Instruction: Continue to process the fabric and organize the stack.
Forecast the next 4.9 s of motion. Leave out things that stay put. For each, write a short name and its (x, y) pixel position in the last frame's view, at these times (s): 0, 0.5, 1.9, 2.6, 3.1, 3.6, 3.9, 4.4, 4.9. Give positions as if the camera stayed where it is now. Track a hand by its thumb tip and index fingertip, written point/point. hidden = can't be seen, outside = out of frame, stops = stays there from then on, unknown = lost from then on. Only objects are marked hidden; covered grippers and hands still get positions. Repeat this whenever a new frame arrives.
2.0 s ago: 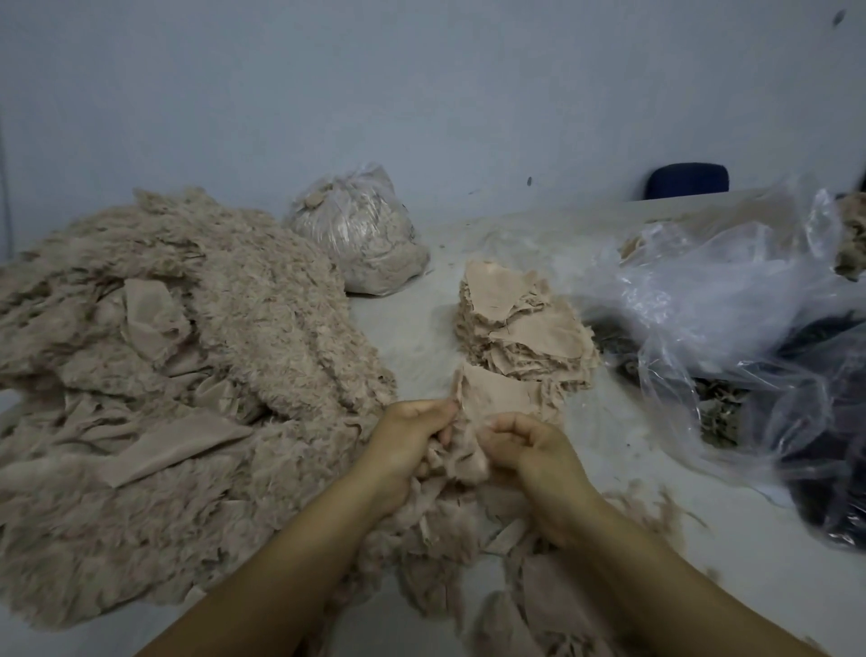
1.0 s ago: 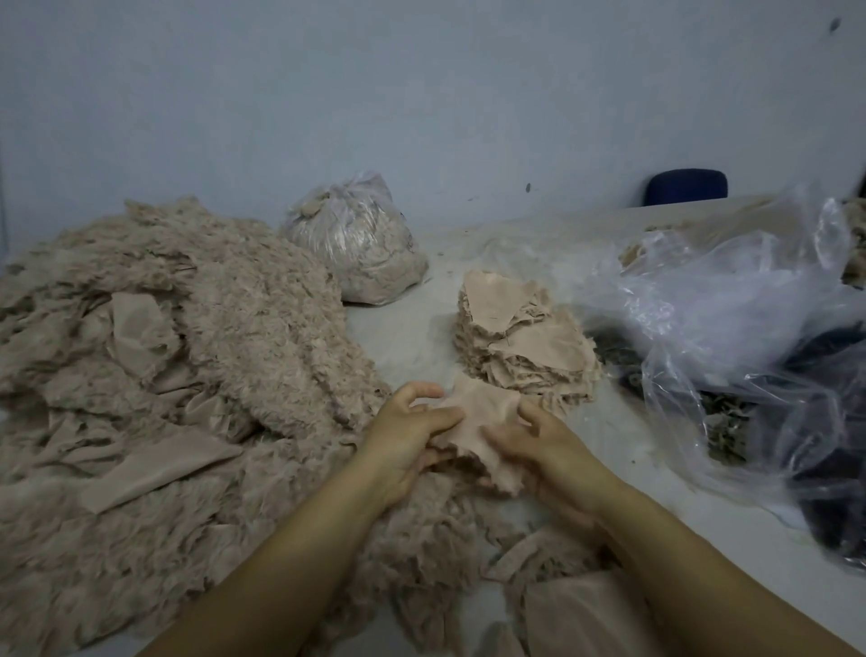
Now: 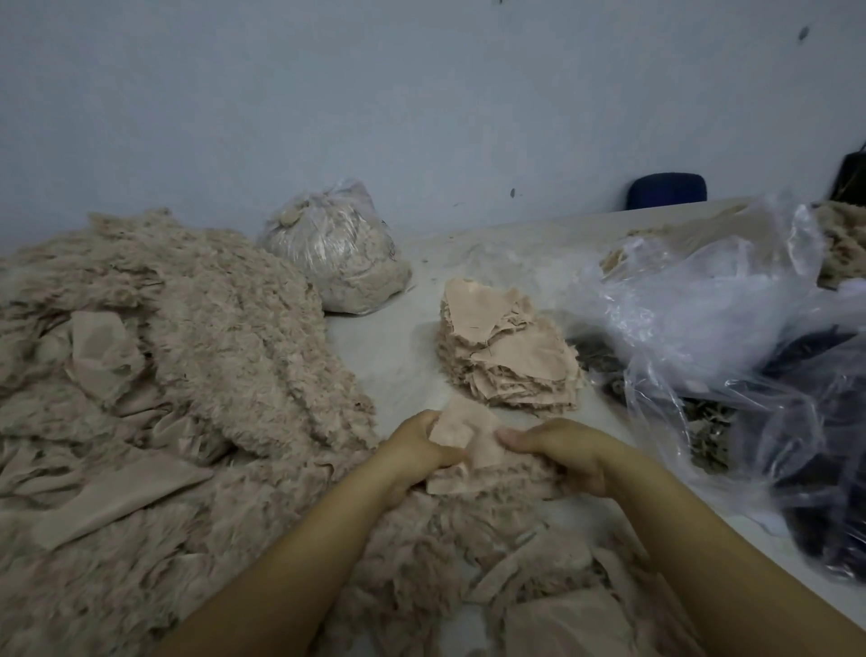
large beige faux-fur sheet: (176, 454) (176, 454) (176, 454) (176, 454) (176, 454) (154, 465) (148, 469) (152, 464) (174, 455)
small stack of beige fabric pieces: (490, 463) (506, 411) (520, 321) (510, 331) (498, 332) (524, 335) stops
beige fabric piece: (474, 436) (505, 383) (523, 310) (514, 315) hidden hidden hidden hidden hidden
beige fabric piece: hidden hidden hidden hidden hidden hidden (392, 493) (494, 434) (470, 461)
left hand: (464, 452)/(462, 426) (488, 377)/(479, 390) (462, 304)/(469, 307) (482, 325)/(478, 319) (467, 329)/(474, 323) (337, 538)/(353, 534) (366, 457)/(358, 470) (408, 452)/(407, 468) (460, 432)/(462, 443)
right hand: (489, 433)/(504, 453) (512, 373)/(506, 368) (550, 320)/(558, 320) (531, 312)/(541, 311) (499, 321)/(499, 311) (450, 515)/(443, 491) (418, 494)/(425, 511) (493, 416)/(488, 425) (475, 433)/(463, 453)

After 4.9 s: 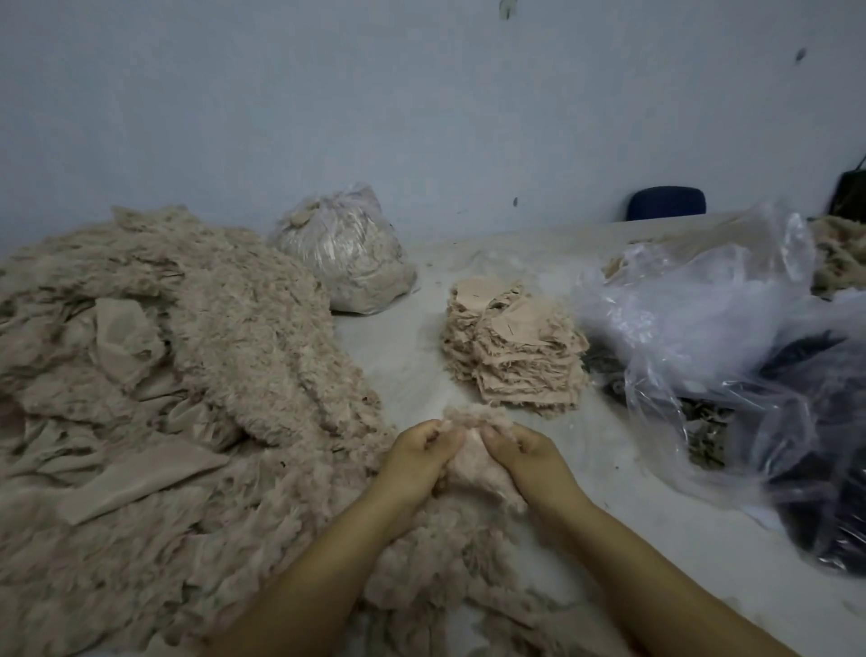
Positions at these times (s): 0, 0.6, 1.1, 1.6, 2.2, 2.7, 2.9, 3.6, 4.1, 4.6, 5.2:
beige fabric piece: (476, 454) (496, 490) (527, 458) (499, 474) (475, 463) (496, 501) (472, 503) (502, 463) (529, 434) (529, 434) hidden
beige fabric piece: hidden hidden hidden hidden hidden hidden hidden hidden (449, 486) (474, 517) (505, 493)
thin beige fabric scrap: hidden hidden hidden hidden hidden (570, 463) (580, 443) (604, 498) (630, 556) stops
left hand: (467, 426)/(469, 437) (496, 437)/(496, 441) (429, 425)/(443, 431) (447, 417)/(461, 438) (464, 407)/(476, 425) (523, 457)/(503, 468) (506, 474)/(482, 487) (430, 544)/(448, 492) (431, 470)/(415, 464) (460, 427)/(462, 461) (485, 452)/(486, 466)
right hand: (481, 427)/(469, 446) (496, 417)/(470, 460) (555, 407)/(541, 405) (517, 419)/(512, 443) (550, 440)/(548, 468) (522, 427)/(519, 434) (554, 412)/(556, 427) (503, 432)/(512, 436) (492, 464)/(500, 489) (482, 446)/(484, 464) (509, 432)/(515, 450)

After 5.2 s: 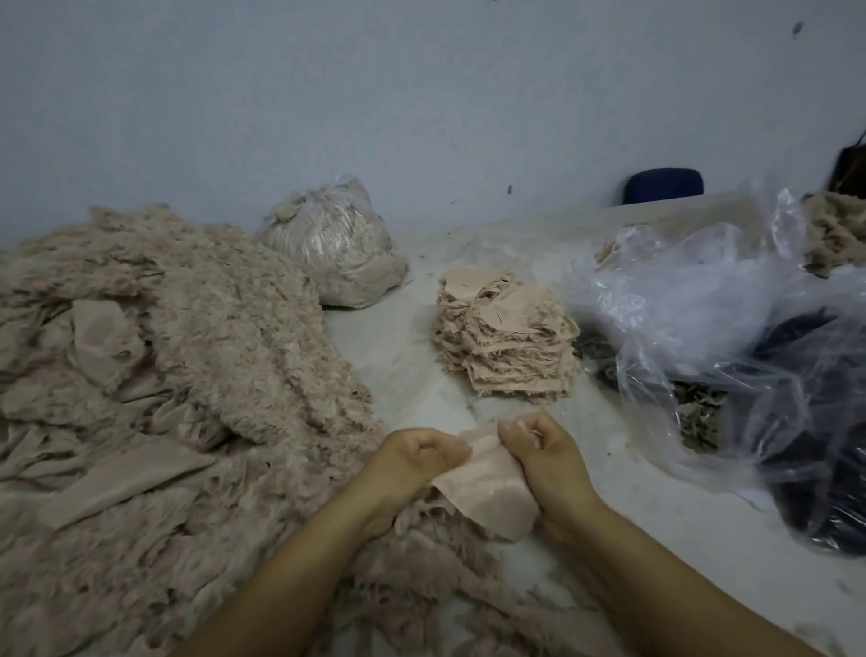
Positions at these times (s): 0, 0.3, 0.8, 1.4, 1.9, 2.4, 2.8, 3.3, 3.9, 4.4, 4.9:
large beige faux-fur sheet: (169, 440) (169, 440) (169, 440) (169, 440) (169, 440) (169, 440) (158, 449) (158, 453) (173, 441) stops
beige fabric piece: (487, 481) (519, 441) (493, 456) (499, 426) (491, 465) (498, 443) (498, 443) (498, 443) hidden hidden hidden
beige fabric piece: hidden hidden hidden hidden hidden hidden hidden (426, 475) (468, 444) (479, 449) (482, 435)
left hand: (472, 441)/(473, 455) (489, 414)/(465, 441) (468, 423)/(456, 444) (460, 377)/(475, 398) (488, 400)/(476, 393) (448, 397)/(449, 383) (370, 474)/(372, 482) (366, 443)/(378, 462) (445, 433)/(454, 439) (426, 404)/(438, 423) (434, 382)/(440, 399)
right hand: (497, 421)/(503, 438) (528, 368)/(532, 398) (490, 450)/(499, 416) (504, 398)/(491, 412) (474, 428)/(472, 427) (503, 405)/(519, 387) (382, 505)/(395, 450) (444, 453)/(445, 464) (466, 451)/(470, 430) (515, 403)/(513, 436) (520, 399)/(520, 429)

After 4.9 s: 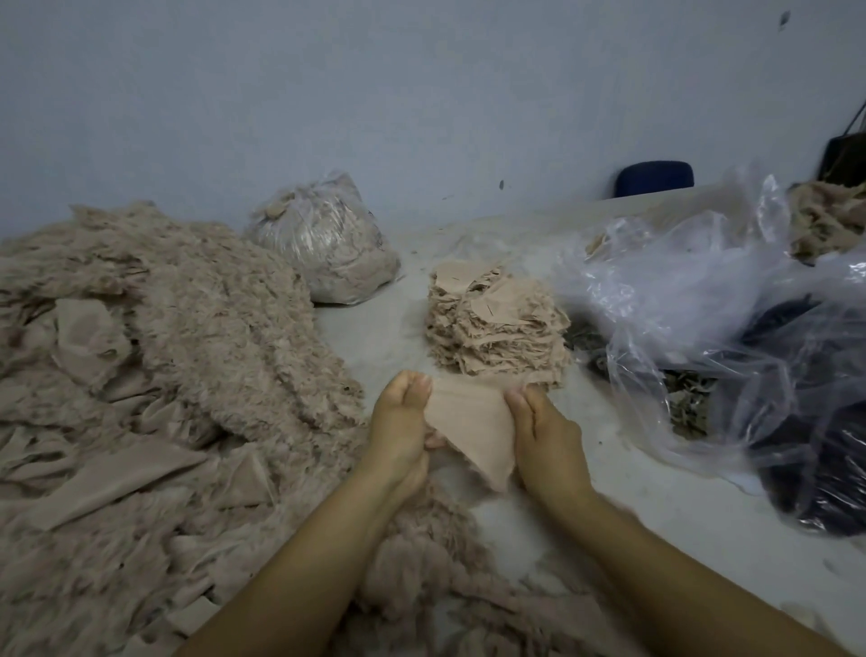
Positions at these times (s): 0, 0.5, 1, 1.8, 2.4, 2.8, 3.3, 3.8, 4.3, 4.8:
large beige faux-fur sheet: (162, 440) (162, 440) (162, 440) (130, 464) (139, 448) stops
beige fabric piece: (474, 427) (477, 401) (479, 425) hidden hidden hidden hidden hidden hidden hidden
beige fabric piece: hidden hidden hidden (472, 464) (428, 480) (459, 454) (451, 452) (452, 458) (453, 434) (459, 439)
left hand: (424, 375)/(430, 391) (460, 332)/(468, 346) (437, 421)/(435, 417) (367, 460)/(372, 459) (412, 414)/(445, 431) (449, 436)/(446, 429) (457, 407)/(464, 417) (430, 405)/(453, 421) (436, 427)/(435, 466) (442, 382)/(447, 403)
right hand: (510, 390)/(512, 420) (488, 383)/(463, 398) (492, 427)/(499, 423) (487, 414)/(477, 407) (450, 414)/(454, 381) (491, 406)/(478, 413) (462, 390)/(468, 412) (494, 379)/(479, 422) (477, 378)/(475, 392) (465, 409)/(464, 413)

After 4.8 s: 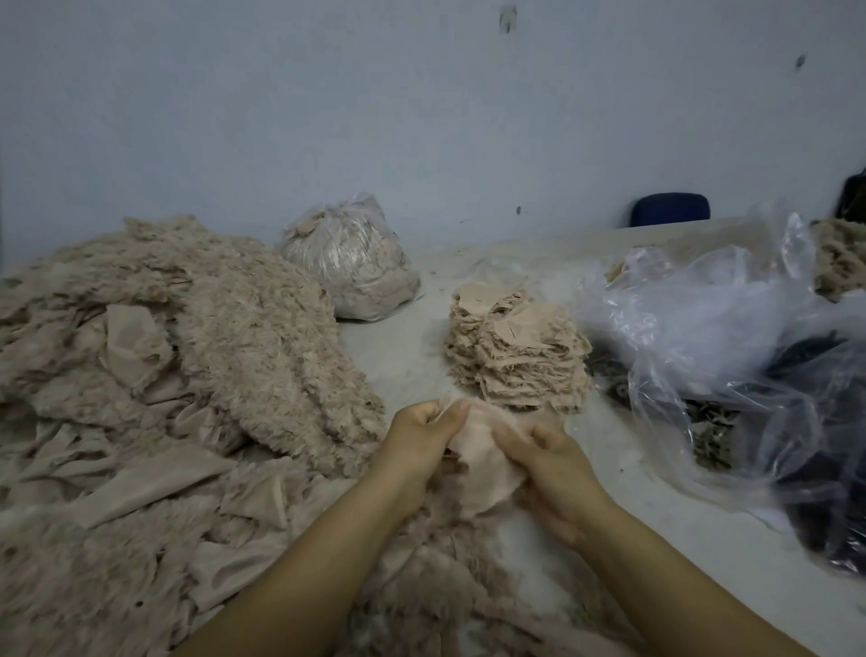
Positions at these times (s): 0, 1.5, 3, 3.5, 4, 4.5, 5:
large beige faux-fur sheet: (183, 440) (168, 458) (150, 469) (154, 465) (148, 468) (162, 460) (164, 457)
beige fabric piece: (483, 458) (523, 462) stops
beige fabric piece: hidden hidden (414, 533) (419, 538) (441, 536) (447, 528) (440, 501)
left hand: (466, 400)/(472, 421) (368, 435)/(359, 404) (387, 460)/(375, 492) (422, 450)/(418, 477) (414, 440)/(408, 478) (417, 461)/(397, 503) (384, 433)/(391, 463)
right hand: (489, 428)/(487, 432) (454, 480)/(462, 494) (450, 429)/(453, 464) (411, 482)/(420, 491) (427, 456)/(425, 485) (429, 446)/(449, 483) (455, 420)/(448, 449)

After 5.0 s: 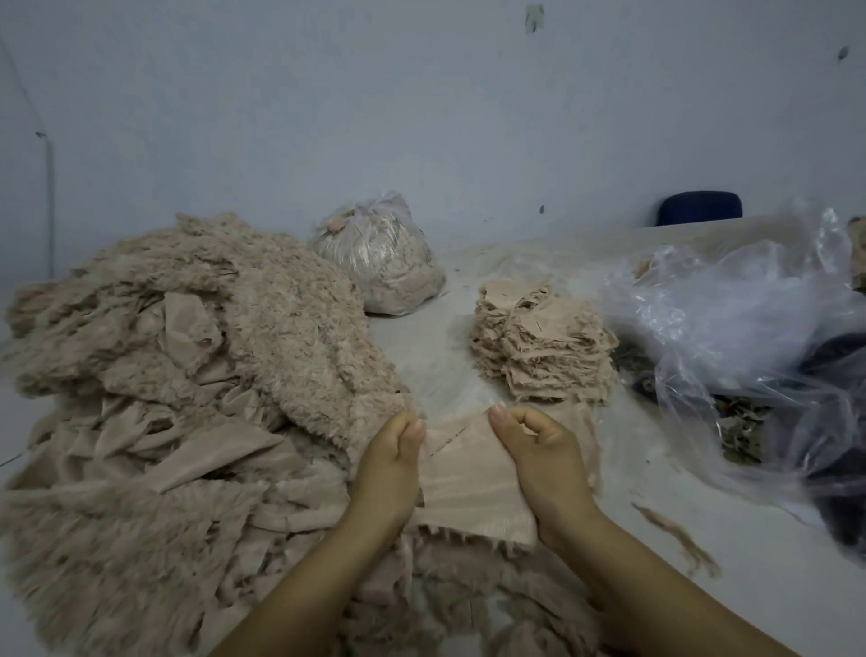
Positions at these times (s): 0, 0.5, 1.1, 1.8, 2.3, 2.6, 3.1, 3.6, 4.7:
beige fabric piece: (471, 481) (470, 486) (476, 511) (487, 503) (519, 492) (516, 500) (506, 513) (490, 504) (545, 432)
left hand: (417, 416)/(423, 444) (432, 414)/(418, 453) (441, 437)/(436, 462) (429, 453)/(430, 476) (427, 438)/(406, 486) (419, 462)/(388, 481) (486, 475)/(475, 492) (452, 436)/(470, 473) (520, 400)/(516, 401)
right hand: (486, 404)/(479, 432) (493, 410)/(492, 452) (462, 459)/(457, 474) (455, 492)/(458, 471) (490, 470)/(485, 454) (489, 461)/(480, 468) (477, 462)/(470, 462) (489, 444)/(478, 473) (561, 373)/(570, 400)

